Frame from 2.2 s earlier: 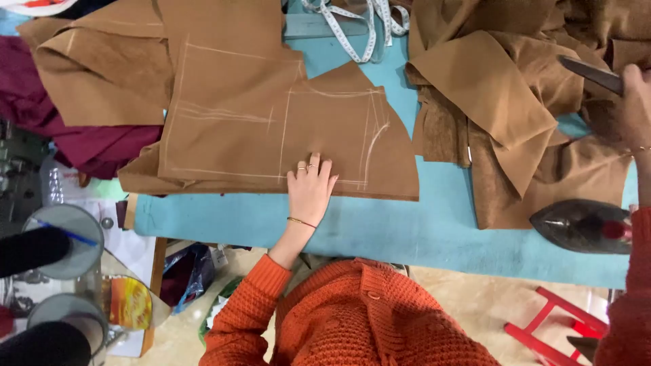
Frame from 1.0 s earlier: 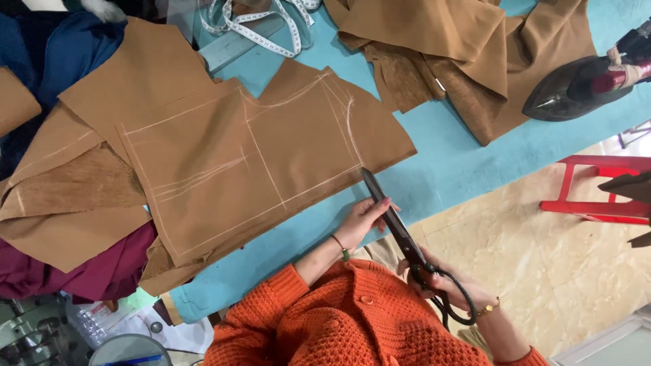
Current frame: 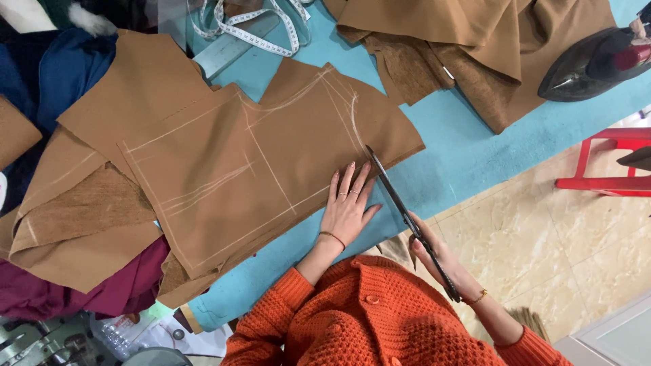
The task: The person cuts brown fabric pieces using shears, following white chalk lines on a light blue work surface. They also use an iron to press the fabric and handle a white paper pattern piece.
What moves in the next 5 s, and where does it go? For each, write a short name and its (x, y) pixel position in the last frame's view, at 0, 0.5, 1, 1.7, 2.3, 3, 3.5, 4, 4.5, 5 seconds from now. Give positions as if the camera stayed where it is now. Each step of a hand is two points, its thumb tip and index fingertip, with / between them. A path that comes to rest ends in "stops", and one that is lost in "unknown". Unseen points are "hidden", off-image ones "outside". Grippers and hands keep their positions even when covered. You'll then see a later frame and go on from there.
large black tailor's shears: (415, 228) (413, 226) (410, 224) (394, 212) (383, 205) (369, 200) (359, 194) (350, 188) stops
left hand: (382, 206)/(374, 179) (382, 205)/(372, 176) (380, 205)/(371, 174) (376, 200)/(364, 168) (357, 191)/(352, 164) (343, 182)/(340, 157) stops
right hand: (411, 242)/(407, 213) (415, 231)/(404, 212) (413, 229)/(399, 215) (400, 209)/(384, 223) (388, 206)/(371, 218) (372, 200)/(355, 212) (359, 194)/(341, 208) (351, 184)/(335, 201) (348, 176)/(333, 194) (349, 181)/(335, 188)

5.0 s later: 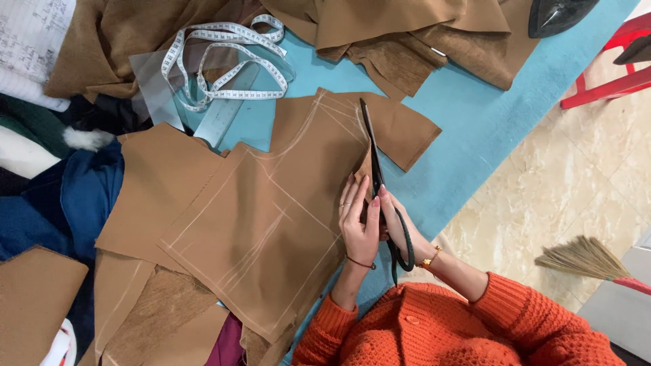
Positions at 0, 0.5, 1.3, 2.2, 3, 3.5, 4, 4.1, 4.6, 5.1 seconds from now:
large black tailor's shears: (381, 193) (413, 178) (437, 140) (448, 141) (494, 103) (450, 105) (446, 111) (447, 112) (439, 115) (441, 117)
left hand: (376, 200)/(367, 179) (387, 201)/(377, 179) (394, 199)/(394, 189) (394, 197)/(394, 188) (423, 194)/(413, 178) (419, 191)/(412, 175) (417, 189)/(425, 181) (417, 189)/(414, 174) stops
right hand: (381, 192)/(368, 203) (419, 175)/(405, 193) (432, 118)/(438, 153) (453, 132)/(446, 160) (502, 106)/(504, 116) (472, 101)/(439, 110) (465, 107)/(434, 114) (464, 112)/(439, 122) (457, 113)/(427, 118) (454, 120)/(432, 124)

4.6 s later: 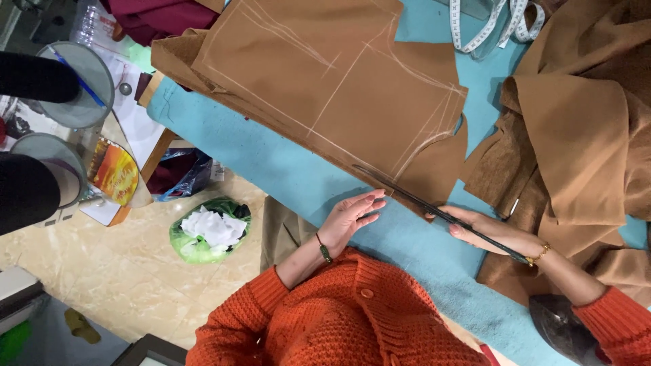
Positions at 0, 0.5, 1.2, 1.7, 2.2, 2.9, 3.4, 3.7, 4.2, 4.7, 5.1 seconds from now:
large black tailor's shears: (444, 216) (443, 217) (432, 287) (337, 277) (322, 238) (320, 219) (313, 210) (321, 188) (318, 176) (327, 153) (336, 137)
chalk-marked brown fabric panel: (328, 71) (328, 71) (325, 63) outside stops
large plain brown fabric remnant: hidden hidden hidden (361, 88) (361, 88) (361, 88) (365, 85) (361, 83) (362, 79) (364, 76) (373, 74)
left hand: (371, 199)/(383, 195) (372, 200)/(382, 194) (346, 137)/(344, 139) (260, 5)/outside (333, 166)/(333, 155) (335, 163)/(340, 151) (339, 141)/(334, 139) (336, 136)/(332, 130) (334, 126)/(330, 125) (337, 113)/(333, 112) (342, 101)/(337, 100)
right hand: (450, 229)/(437, 207) (444, 227)/(432, 211) (440, 314)/(426, 280) (336, 291)/(325, 266) (307, 248)/(327, 235) (302, 220)/(320, 217) (302, 216)/(295, 209) (314, 187)/(303, 186) (316, 176)/(295, 175) (327, 157)/(303, 152) (334, 136)/(312, 133)

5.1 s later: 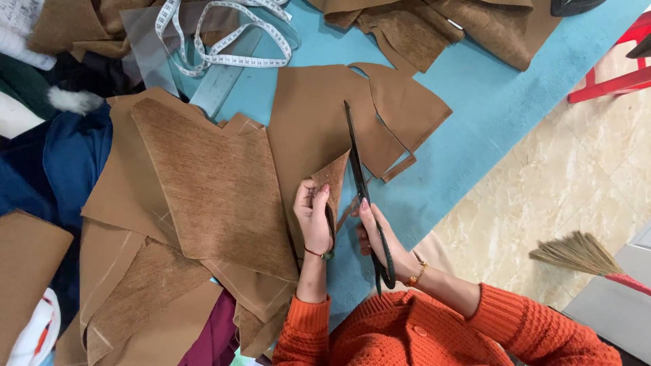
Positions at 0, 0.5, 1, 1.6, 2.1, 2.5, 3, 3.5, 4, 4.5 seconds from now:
large black tailor's shears: (364, 198) (349, 188) (339, 179) (336, 168) (357, 161) (474, 148) (500, 85) (479, 101) stops
large plain brown fabric remnant: (303, 147) (302, 139) (301, 134) (302, 132) (302, 133) (308, 149) (313, 196) stops
small curved brown fabric piece: hidden hidden hidden (368, 130) (368, 130) (368, 130) (364, 122) (340, 180) (349, 203) (330, 156)
left hand: (327, 184)/(325, 189) (308, 184)/(308, 188) (302, 183)/(302, 187) (296, 185)/(297, 189) (296, 180)/(294, 185) (340, 185)/(337, 187) (394, 148)/(388, 141) (332, 193)/(330, 190) (357, 203)/(336, 197) (349, 174)/(342, 172)
right hand: (363, 199)/(352, 217) (345, 186)/(332, 206) (334, 174)/(329, 187) (332, 156)/(329, 171) (360, 151)/(338, 175) (464, 158)/(453, 161) (486, 121)/(497, 79) (459, 104)/(446, 72) (361, 201)/(341, 195) (310, 138)/(310, 129)

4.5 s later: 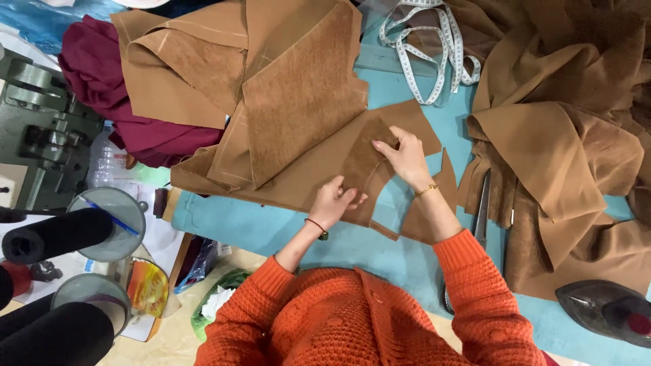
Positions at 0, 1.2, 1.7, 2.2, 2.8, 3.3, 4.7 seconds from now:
chalk-marked brown fabric panel: (295, 102) (295, 102) (295, 102) (295, 102) (295, 102) (299, 81) (190, 61)
left hand: (359, 190)/(357, 185) (342, 203)/(340, 200) (366, 140)/(368, 138) (362, 141)/(365, 130) (352, 142)/(356, 134) (305, 131)/(303, 118) (267, 167)/(269, 153)
right hand: (374, 145)/(380, 142) (374, 147)/(377, 142) (354, 220)/(375, 191) (364, 213)/(362, 206) (367, 217)/(367, 209) (362, 216)/(365, 205) (386, 200)/(387, 191)

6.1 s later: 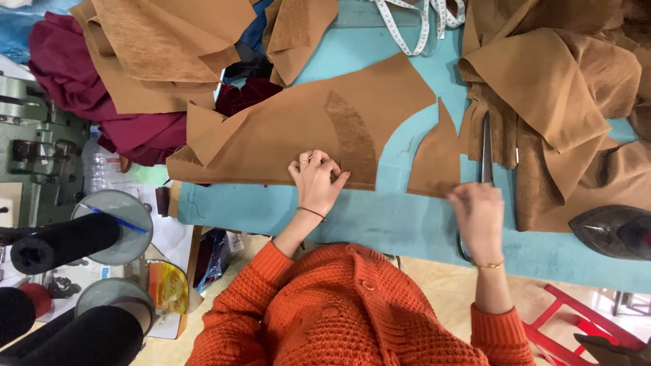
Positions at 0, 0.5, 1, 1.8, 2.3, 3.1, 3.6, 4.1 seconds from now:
small curved brown fabric piece: (353, 137) (353, 156) (353, 149) (361, 122) (355, 117) (354, 117) (347, 118) (348, 118)
thin brown fabric strip: (452, 193) (462, 176) stops
left hand: (345, 176)/(336, 179) (357, 191)/(358, 184) (354, 127)/(352, 107) (354, 96)/(354, 74) (339, 90)/(333, 69) (332, 90)/(327, 62) (326, 90)/(318, 65) (326, 91)/(318, 65)
right hand: (451, 197)/(456, 195) (366, 187)/(354, 162) (358, 165)/(367, 153) (366, 162)/(364, 154) (367, 155)/(366, 148) (377, 171)/(380, 160) (372, 167)/(370, 162) (379, 175)/(381, 165)

